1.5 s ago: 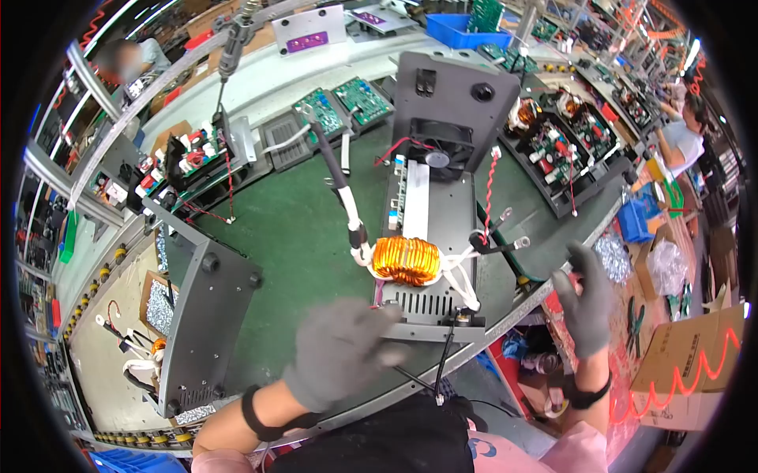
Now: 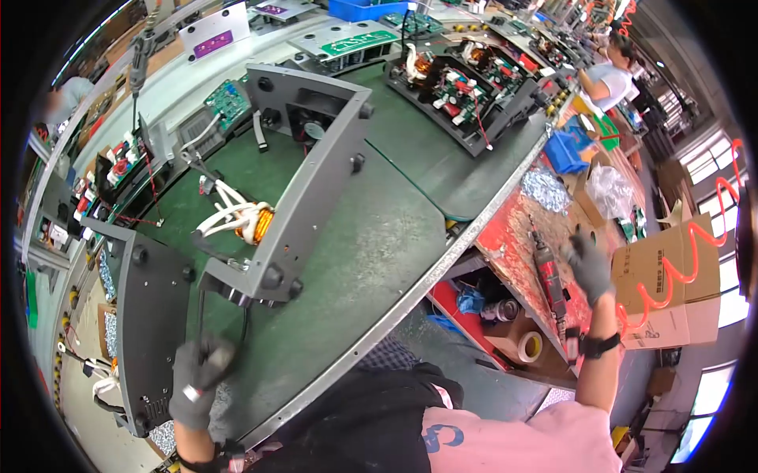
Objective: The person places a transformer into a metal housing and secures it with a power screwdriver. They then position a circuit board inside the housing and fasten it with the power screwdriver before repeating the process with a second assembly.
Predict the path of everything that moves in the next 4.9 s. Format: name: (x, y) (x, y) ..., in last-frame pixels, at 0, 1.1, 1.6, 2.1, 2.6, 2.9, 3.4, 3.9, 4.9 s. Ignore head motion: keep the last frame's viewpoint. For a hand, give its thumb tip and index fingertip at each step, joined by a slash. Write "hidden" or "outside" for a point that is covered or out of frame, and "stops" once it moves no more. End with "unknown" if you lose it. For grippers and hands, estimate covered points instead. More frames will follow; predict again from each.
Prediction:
gray metal housing with fan: (302, 189) (302, 189) (302, 189) (301, 180) (322, 194) (313, 189) (313, 187) (318, 204) (317, 209)
copper coil transformer with white leads: (255, 222) (255, 222) (255, 222) (270, 228) hidden hidden hidden hidden (269, 272)
red and black power screwdriver: (550, 278) (409, 344) (397, 343) (376, 303) (417, 315) (420, 319) (403, 309) (399, 312) (341, 371)
left hand: (225, 355)/(228, 358) (325, 292)/(338, 307) (321, 304)/(340, 302) (240, 219)/(262, 184) (270, 277)/(287, 252) (252, 282)/(274, 270) (248, 282)/(268, 277) (249, 289)/(260, 269) (280, 360)/(298, 361)
right hand: (561, 250)/(573, 236) (416, 373)/(419, 339) (404, 373)/(403, 336) (382, 361)/(380, 295) (426, 374)/(418, 308) (433, 372)/(416, 314) (400, 362)/(402, 305) (410, 349)/(406, 292) (382, 408)/(367, 359)

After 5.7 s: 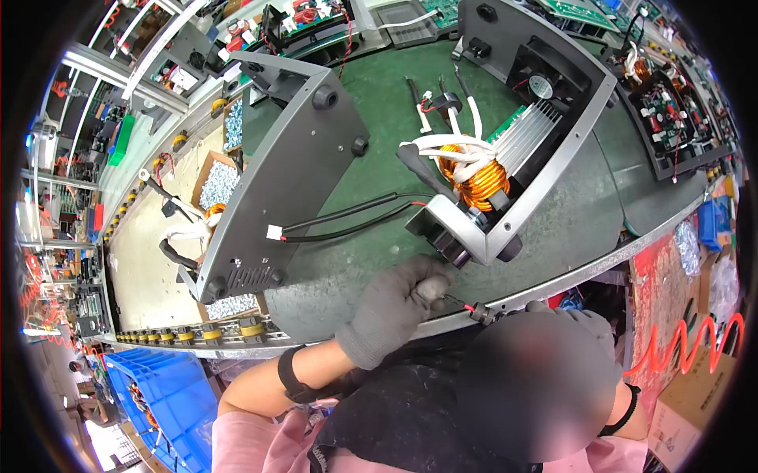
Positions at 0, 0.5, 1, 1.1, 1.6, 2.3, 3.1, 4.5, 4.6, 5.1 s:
gray metal housing with fan: (535, 148) (535, 148) (563, 168) (568, 166) (568, 166) (568, 166) (568, 166) (542, 128) (531, 126) (530, 125)
copper coil transformer with white leads: (476, 177) (476, 177) (476, 177) (476, 177) (490, 200) (507, 218) (517, 239) (478, 139) (459, 147) (475, 135)
red and black power screwdriver: (491, 318) (566, 305) (639, 286) (644, 291) (601, 316) (614, 339) (621, 338) (619, 313) (636, 314) (662, 322)
left hand: (448, 278)/(445, 279) (402, 239)/(378, 212) (451, 278)/(459, 248) (453, 231)/(443, 178) (485, 215)/(486, 174) (507, 225)/(507, 207) (504, 242)/(521, 220) (436, 179)/(447, 152) (393, 171)/(400, 139) (474, 340)/(458, 327)
right hand: (514, 373)/(534, 309) (537, 377)/(556, 312) (610, 342)/(628, 274) (613, 342)/(635, 279) (584, 364)/(607, 305) (595, 368)/(599, 321) (598, 360)/(592, 322) (606, 341)/(620, 309) (625, 332)/(636, 315) (655, 329)/(661, 330)

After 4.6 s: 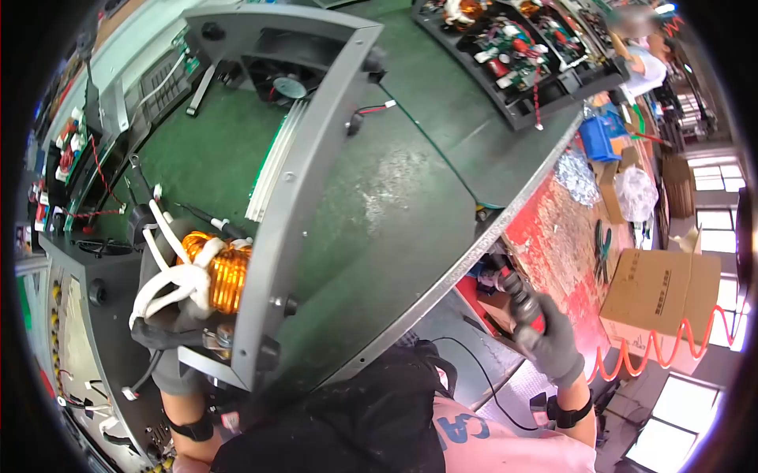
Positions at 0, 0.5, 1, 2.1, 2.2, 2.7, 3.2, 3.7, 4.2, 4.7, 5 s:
gray metal housing with fan: (290, 189) (282, 198) (282, 198) (282, 198) (282, 198) (287, 190) (290, 188) (286, 190) (276, 170) (263, 155) (318, 140)
copper coil transformer with white leads: (218, 272) (213, 274) (213, 274) (213, 274) (213, 274) (227, 280) (238, 276) (238, 275) (234, 269) stops
red and black power screwdriver: (522, 305) (566, 274) (472, 327) (394, 318) (389, 315) (394, 307) (392, 308) (385, 305) (558, 225) (555, 379) hidden
left hand: (187, 311)/(175, 275) (338, 421)/(322, 411) (399, 305)/(413, 285) (264, 413)/(221, 355) (224, 343)/(164, 261) (219, 273)/(192, 238) (214, 264)/(193, 239) (195, 267)/(179, 225) (187, 355)/(177, 315) (187, 344)/(197, 316) (242, 308)/(244, 283)
right hand: (512, 335)/(526, 301) (559, 287)/(569, 279) (470, 369)/(483, 320) (411, 384)/(405, 312) (401, 375)/(398, 307) (405, 365)/(400, 300) (397, 357)/(396, 296) (394, 351)/(393, 291) (558, 244)/(574, 227) unknown

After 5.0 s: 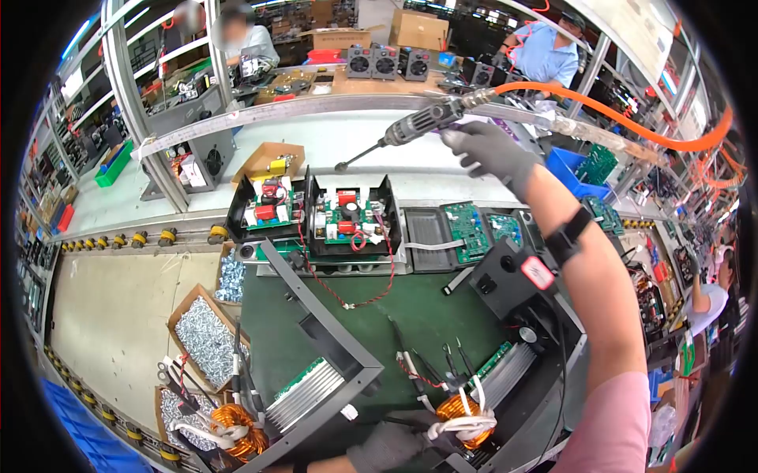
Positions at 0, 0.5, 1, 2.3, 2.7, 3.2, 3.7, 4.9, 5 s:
gray metal housing with fan: (521, 367) (516, 381) (519, 381) (513, 382) (514, 385) (515, 387) (514, 386) outside outside
pneumatic wrench with long socket shaft: (424, 121) (472, 113) (685, 305) (611, 332) (614, 335) (611, 336) (608, 330) (646, 382) (662, 327)
left hand: (442, 439)/(443, 425) (428, 463)/(439, 432) (445, 438)/(449, 436) (446, 437)/(440, 445) (450, 442)/(438, 445) (448, 444)/(436, 446) (450, 440)/(438, 443) (185, 439)/(191, 428) (182, 447)/(209, 440)
right hand: (442, 134)/(451, 140) (533, 44)/(526, 56) (736, 250)/(718, 239) (635, 293)/(622, 297) (635, 297)/(624, 299) (637, 295)/(621, 299) (632, 284)/(619, 296) (729, 294)/(702, 289) (727, 249)/(706, 239)

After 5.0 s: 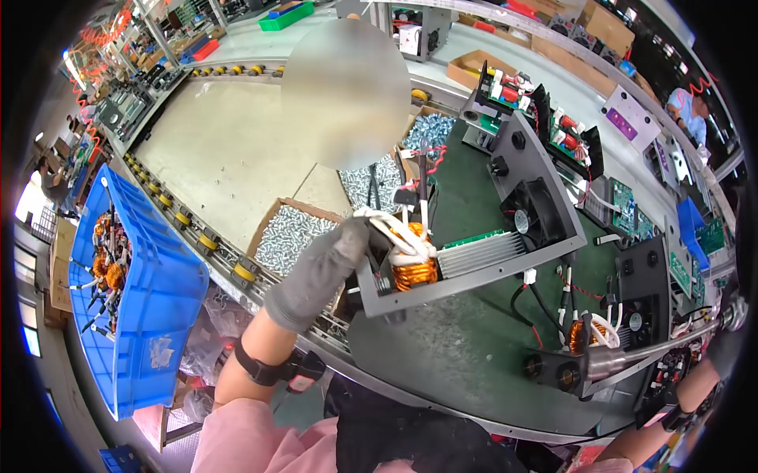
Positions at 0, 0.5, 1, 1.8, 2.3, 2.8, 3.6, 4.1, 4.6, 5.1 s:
gray metal housing with fan: (628, 325) (628, 325) (628, 325) (628, 325) (628, 325) (628, 325) (628, 325) (628, 325) (648, 351) (639, 368)
gray metal housing with fan: (491, 251) (503, 274) (505, 286) (506, 295) (501, 285) (508, 267) stops
pneumatic wrench with long socket shaft: (732, 315) (625, 190) (595, 213) (599, 220) hidden hidden (692, 153) (686, 158) (678, 161) (678, 161)
left hand: (367, 233)/(381, 249) (390, 283)/(403, 316) (396, 288)/(397, 320) (398, 283)/(402, 323) (405, 320)/(414, 296) (566, 382)/(581, 358) (589, 377)/(586, 360) (596, 371)/(591, 364) (584, 365)/(577, 358) (588, 367)/(583, 361)

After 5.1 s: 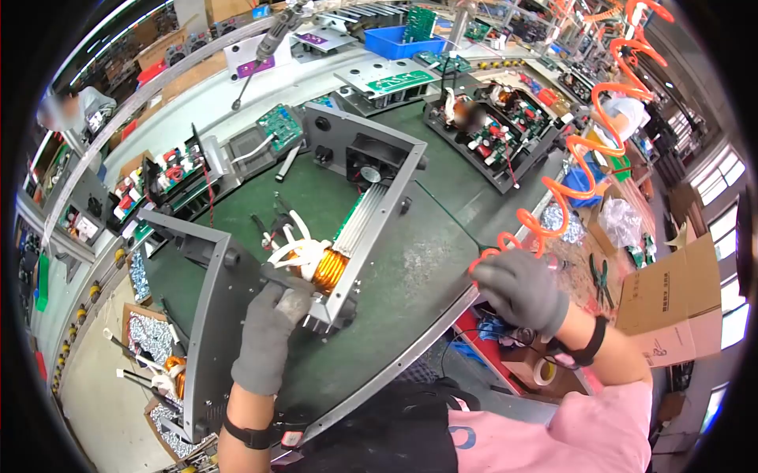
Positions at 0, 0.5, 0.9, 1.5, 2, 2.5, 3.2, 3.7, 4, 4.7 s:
gray metal housing with fan: (361, 225) (364, 222) (361, 221) (364, 221) (361, 222) (358, 220) (332, 217) stops
gray metal housing with fan: (201, 313) (201, 313) (201, 313) (201, 313) (201, 313) (201, 313) (216, 321) (234, 310) (235, 309) (247, 296)
red and black power screwdriver: hidden (530, 260) (526, 256) (447, 321) (439, 326) (431, 321) (292, 415) (299, 422) (303, 412) (344, 366)
orange coiled air hose: (574, 177) (565, 149) stops
left hand: (307, 297)/(312, 291) (305, 300)/(310, 292) (305, 297)/(311, 292) (308, 300)/(311, 293) (309, 300)/(314, 291) (312, 304)/(311, 294) (136, 417)/(119, 392) (168, 419)/(171, 386) (171, 420)/(176, 392) (156, 347)/(156, 335)
right hand: (488, 292)/(479, 271) (545, 285)/(551, 251) (539, 278)/(527, 272) (452, 363)/(443, 315) (432, 377)/(431, 307) (438, 373)/(437, 302) (319, 457)/(286, 395) (315, 461)/(294, 402) (322, 449)/(299, 390) (352, 388)/(340, 343)

